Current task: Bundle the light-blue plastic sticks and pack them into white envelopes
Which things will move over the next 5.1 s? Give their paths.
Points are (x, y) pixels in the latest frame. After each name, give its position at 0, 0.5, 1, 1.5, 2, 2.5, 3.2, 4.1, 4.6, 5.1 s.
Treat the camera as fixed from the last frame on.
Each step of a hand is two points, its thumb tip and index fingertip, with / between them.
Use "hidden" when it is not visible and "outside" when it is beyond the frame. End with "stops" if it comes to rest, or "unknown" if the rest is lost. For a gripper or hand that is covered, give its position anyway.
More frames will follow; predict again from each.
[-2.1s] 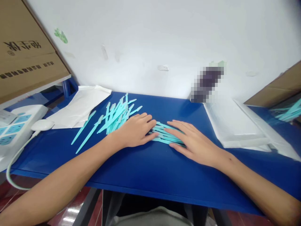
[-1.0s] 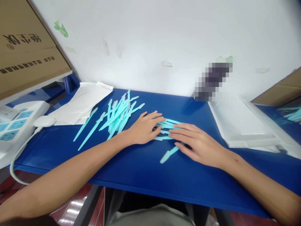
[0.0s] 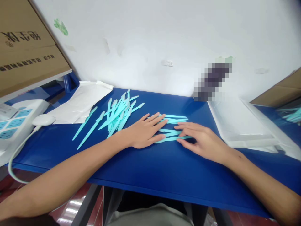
left hand: (165, 137)/(169, 121) (164, 134)/(169, 122) (153, 123)/(162, 114) (152, 121)/(158, 113) (153, 119)/(156, 110) (148, 115)/(150, 111) (146, 114)/(150, 110) (150, 127)/(152, 120) (139, 113)/(142, 110) (137, 108)/(134, 106)
right hand: (180, 139)/(179, 140) (180, 138)/(172, 129) (179, 142)/(171, 136) (179, 136)/(170, 129) (181, 130)/(174, 122) (177, 133)/(172, 117) (180, 130)/(176, 116) (181, 133)/(174, 119) stops

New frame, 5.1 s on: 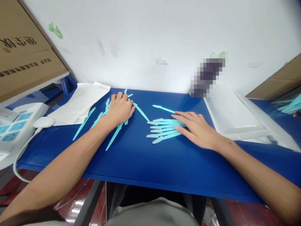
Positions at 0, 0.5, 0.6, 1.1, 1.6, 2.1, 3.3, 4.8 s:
left hand: (134, 106)/(131, 105) (145, 110)/(142, 109) (150, 113)/(147, 113) (160, 125)/(161, 118) (162, 137)/(164, 113) (154, 121)/(155, 108) (134, 117)/(141, 121) (125, 104)/(124, 95)
right hand: (177, 128)/(171, 116) (176, 129)/(169, 118) (175, 129)/(170, 117) (177, 129)/(171, 119) (175, 132)/(168, 118) (174, 135)/(164, 130) (174, 136)/(165, 126) (125, 136)/(130, 118)

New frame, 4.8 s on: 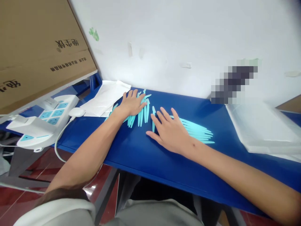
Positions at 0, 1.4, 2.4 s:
bunch of light-blue plastic sticks: (192, 131) (189, 129) (185, 124)
left hand: (146, 102)/(144, 94) (179, 128)/(175, 110) (185, 143)/(183, 116)
right hand: (147, 133)/(151, 116) (194, 120)/(188, 113) (190, 134)/(180, 116)

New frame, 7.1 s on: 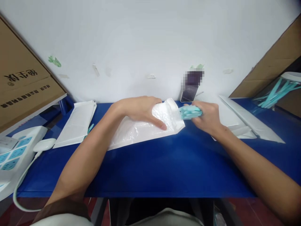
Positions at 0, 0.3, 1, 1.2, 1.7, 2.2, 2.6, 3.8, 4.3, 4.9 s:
bunch of light-blue plastic sticks: (191, 113) (182, 116) (187, 116) (187, 117) (180, 119) (177, 80) hidden hidden hidden hidden
white padded envelope: (145, 127) (146, 130) (153, 135) (154, 134) (152, 139) (167, 125) (178, 105) hidden hidden hidden
white padded envelope: (77, 124) (77, 124) (77, 124) (77, 124) (77, 124) (77, 124) (77, 124) hidden (70, 109) (188, 151)
left hand: (167, 127)/(164, 114) (175, 125)/(166, 121) (184, 123)/(178, 127) (182, 121)/(177, 129) (184, 129)/(174, 126) (192, 107)/(186, 98) (192, 88)/(181, 66) unknown
right hand: (184, 109)/(193, 116) (181, 111)/(189, 118) (183, 106)/(189, 113) (183, 105)/(189, 113) (187, 117)/(181, 119) (183, 83)/(165, 48) (187, 72)/(197, 80) unknown

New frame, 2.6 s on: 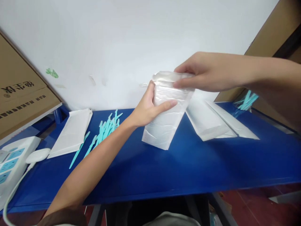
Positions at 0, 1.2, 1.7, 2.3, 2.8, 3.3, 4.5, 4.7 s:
white padded envelope: (72, 133) hidden (68, 119) (179, 152) (169, 156) stops
bunch of light-blue plastic sticks: (107, 127) (107, 127) (107, 127) (107, 127) (107, 127) (106, 135) (126, 133) (127, 133)

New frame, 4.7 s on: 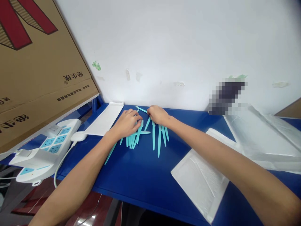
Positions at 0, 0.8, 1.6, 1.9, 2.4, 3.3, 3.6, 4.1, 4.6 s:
bunch of light-blue plastic sticks: (156, 132) (161, 133) (161, 128) (161, 125) (171, 134) (185, 126) (177, 139) (181, 141) (181, 141)
left hand: (142, 122)/(141, 123) (144, 133)/(137, 136) (155, 134)/(160, 137) (149, 128)/(155, 122) (154, 133)/(156, 131) (159, 152)/(161, 154) (170, 148)/(177, 144) (171, 149)/(176, 132) (173, 149)/(179, 134)
right hand: (152, 114)/(148, 116) (171, 134)/(169, 131) (158, 136)/(157, 124) (169, 134)/(160, 126) (188, 144)/(174, 138) (197, 132)/(185, 128) (188, 144)/(173, 134) (196, 152)/(195, 144) (190, 148)/(182, 134)

